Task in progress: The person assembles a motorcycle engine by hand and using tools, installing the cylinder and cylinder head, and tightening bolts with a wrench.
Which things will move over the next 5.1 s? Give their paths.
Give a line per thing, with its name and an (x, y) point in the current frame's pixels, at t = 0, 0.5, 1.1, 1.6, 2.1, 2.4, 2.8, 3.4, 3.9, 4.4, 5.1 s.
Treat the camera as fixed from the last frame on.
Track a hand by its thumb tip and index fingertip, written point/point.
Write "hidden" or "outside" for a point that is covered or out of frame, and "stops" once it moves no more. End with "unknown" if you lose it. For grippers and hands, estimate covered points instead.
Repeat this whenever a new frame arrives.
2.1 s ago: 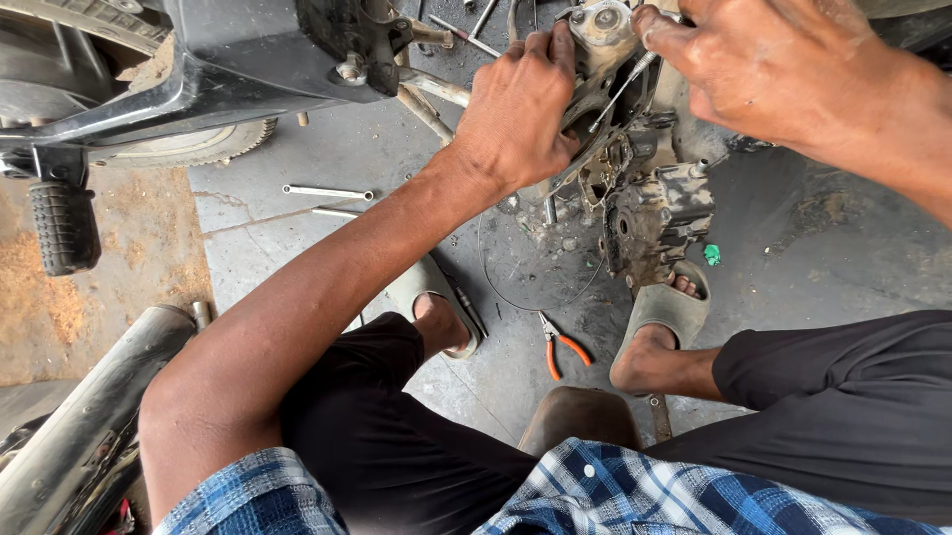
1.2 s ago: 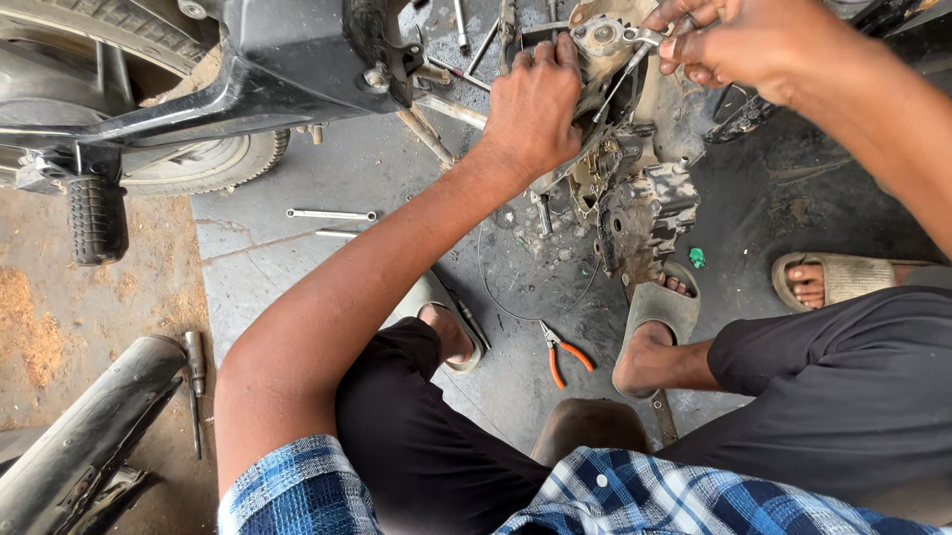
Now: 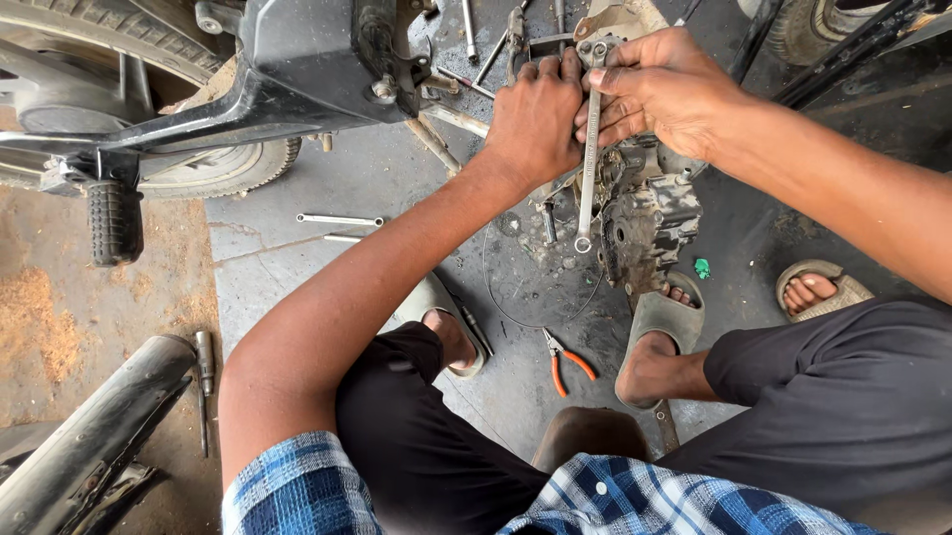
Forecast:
silver double-ended ring wrench: (591, 149) (587, 141) (575, 137) (578, 141) (587, 143) (583, 136) (582, 133) (579, 137) (564, 145) (570, 135) (539, 113)
left hand: (575, 142)/(559, 53) (586, 144)/(569, 48) (580, 138)/(578, 22) (612, 134)/(613, 28) (585, 138)/(614, 24) (593, 141)/(611, 23) (599, 139)/(608, 27) (590, 130)/(613, 31) (579, 145)/(595, 42) (585, 142)/(608, 29) (565, 115)/(557, 30)
right hand: (593, 79)/(586, 86) (592, 85)/(592, 80) (593, 80)/(592, 73) (603, 91)/(619, 72) (591, 165)/(585, 163) (589, 164)/(577, 172) (579, 160)/(572, 161) (600, 172)/(602, 151) (638, 434)/(645, 394) (649, 437)/(647, 388) (523, 483)/(523, 449)

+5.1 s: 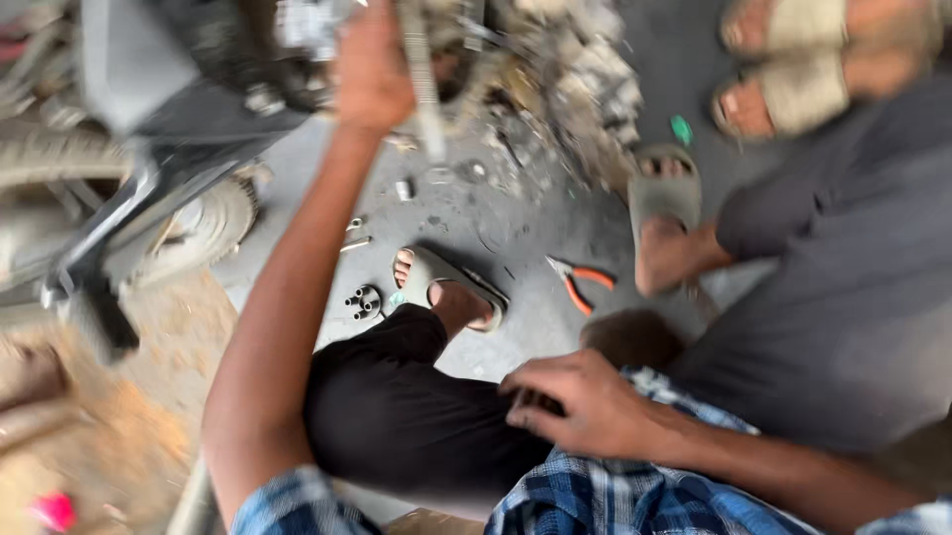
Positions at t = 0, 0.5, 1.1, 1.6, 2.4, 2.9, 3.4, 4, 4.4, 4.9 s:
silver double-ended ring wrench: (421, 74) (393, 78) (412, 95) (401, 78) (410, 76) (387, 88) (419, 78) (399, 81) (405, 92) (401, 90)
left hand: (449, 65)/outside (421, 76)/outside (430, 75)/outside (428, 77)/outside (411, 57)/outside (420, 42)/outside (429, 74)/outside (429, 55)/outside (412, 48)/outside (438, 80)/(387, 5)
right hand: (515, 423)/(508, 393) (511, 442)/(503, 412) (524, 362)/(506, 336) (411, 150)/(414, 166) (390, 147)/(380, 121) (374, 142)/(372, 123) (400, 141)/(393, 111) (380, 147)/(378, 100) (387, 113)/(366, 108) (404, 111)/(402, 108)

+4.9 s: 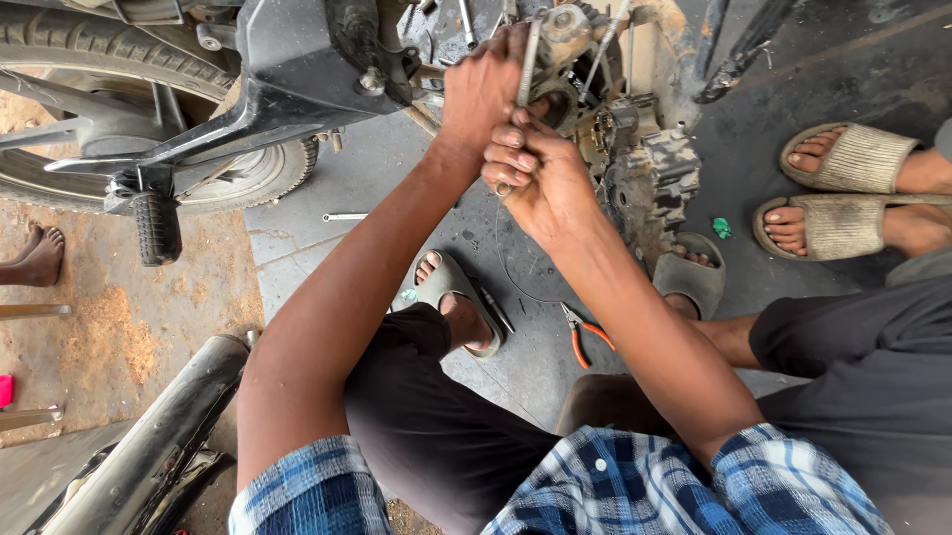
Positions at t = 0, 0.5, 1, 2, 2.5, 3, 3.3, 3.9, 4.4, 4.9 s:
silver double-ended ring wrench: (522, 98) (523, 91) (550, 100) (562, 110) (566, 99) (602, 79) outside (631, 95) (557, 112) (536, 116)
left hand: (541, 98)/(519, 20) (513, 81)/(499, 57) (522, 92)/(514, 67) (528, 85)/(528, 52) (526, 69)/(528, 34) (474, 123)/(464, 73) (473, 110)/(461, 66) (474, 97)/(447, 54) (487, 96)/(454, 58) (476, 90)/(481, 16)
right hand: (518, 117)/(519, 114) (517, 108)/(513, 103) (549, 108)/(538, 107) (557, 113)/(552, 128) (560, 106)/(557, 123) (616, 49)/(599, 71) outside (620, 89)/(600, 94) (554, 122)/(536, 116) (534, 127)/(519, 120)

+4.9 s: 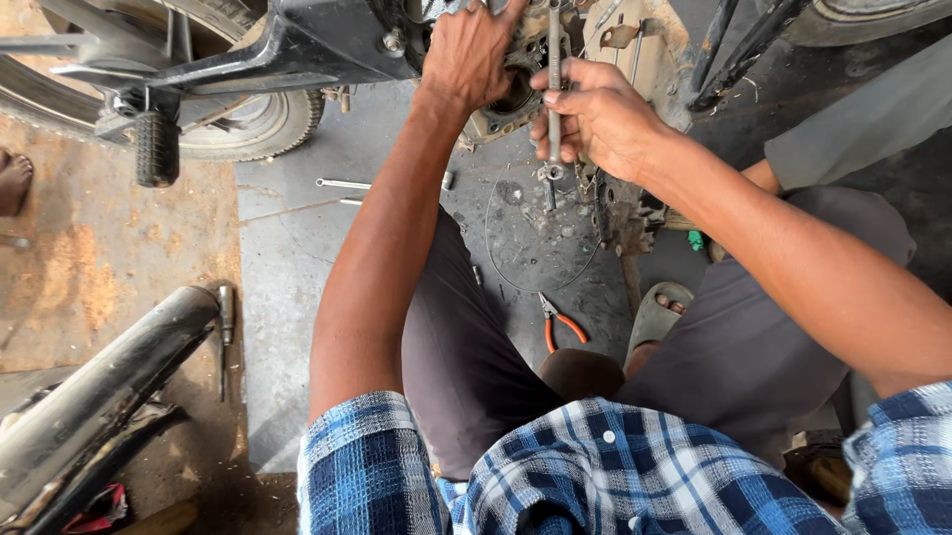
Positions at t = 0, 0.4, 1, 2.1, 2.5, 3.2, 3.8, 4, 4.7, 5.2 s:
silver double-ended ring wrench: (553, 85) (529, 68) (528, 70) (539, 72) (539, 73) (552, 66) (552, 64) (553, 63) (546, 68) (554, 80)
left hand: (494, 65)/outside (493, 61)/outside (495, 49)/outside (504, 52)/outside (518, 41)/outside (515, 40)/outside (521, 38)/outside (525, 46)/outside (512, 66)/(505, 6) (521, 76)/(522, 3)
right hand: (550, 95)/(536, 87) (525, 70)/(516, 50) (524, 68)/(516, 50) (534, 76)/(518, 51) (532, 77)/(514, 55) (542, 89)/(530, 68) (552, 74)/(530, 61) (552, 74)/(533, 61) (543, 82)/(526, 77) (555, 91)/(540, 99)

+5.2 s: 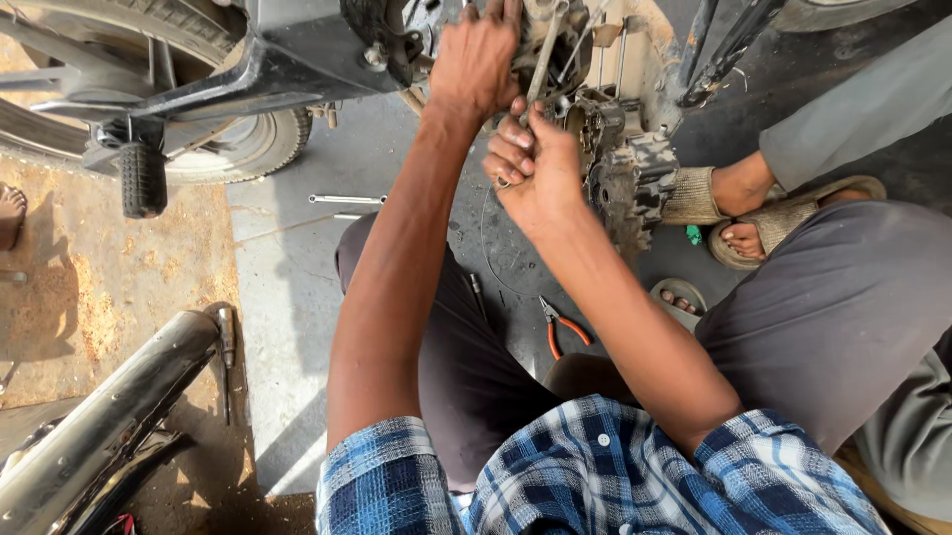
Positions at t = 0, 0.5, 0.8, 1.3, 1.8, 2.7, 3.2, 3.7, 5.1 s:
silver double-ended ring wrench: (534, 89) (546, 92) (544, 93) (551, 97) (559, 95) (637, 46) (635, 17) hidden (574, 7)
left hand: (504, 85)/(501, 14) (505, 71)/outside (495, 73)/outside (505, 62)/(525, 15) (508, 66)/(515, 26) (492, 75)/outside (493, 76)/outside (482, 85)/(501, 2) (495, 85)/(494, 15)
right hand: (536, 100)/(521, 109) (551, 100)/(531, 114) (547, 101)/(531, 121) (554, 99)/(539, 125) (560, 103)/(549, 129) (641, 65)/(637, 72) (658, 19)/(647, 14) unknown

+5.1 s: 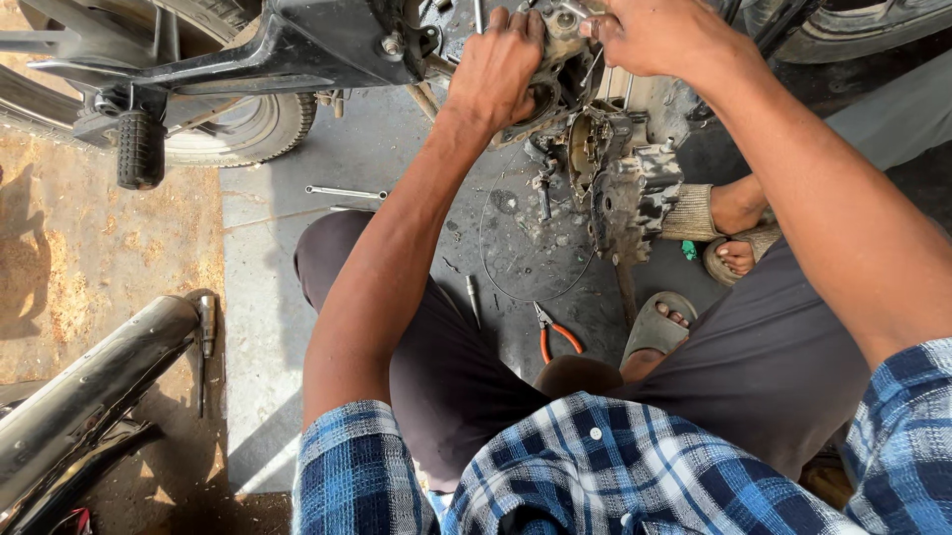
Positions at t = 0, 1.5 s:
silver double-ended ring wrench: (602, 21) (598, 42)
right hand: (595, 24)/(600, 7) (607, 62)/(582, 6)

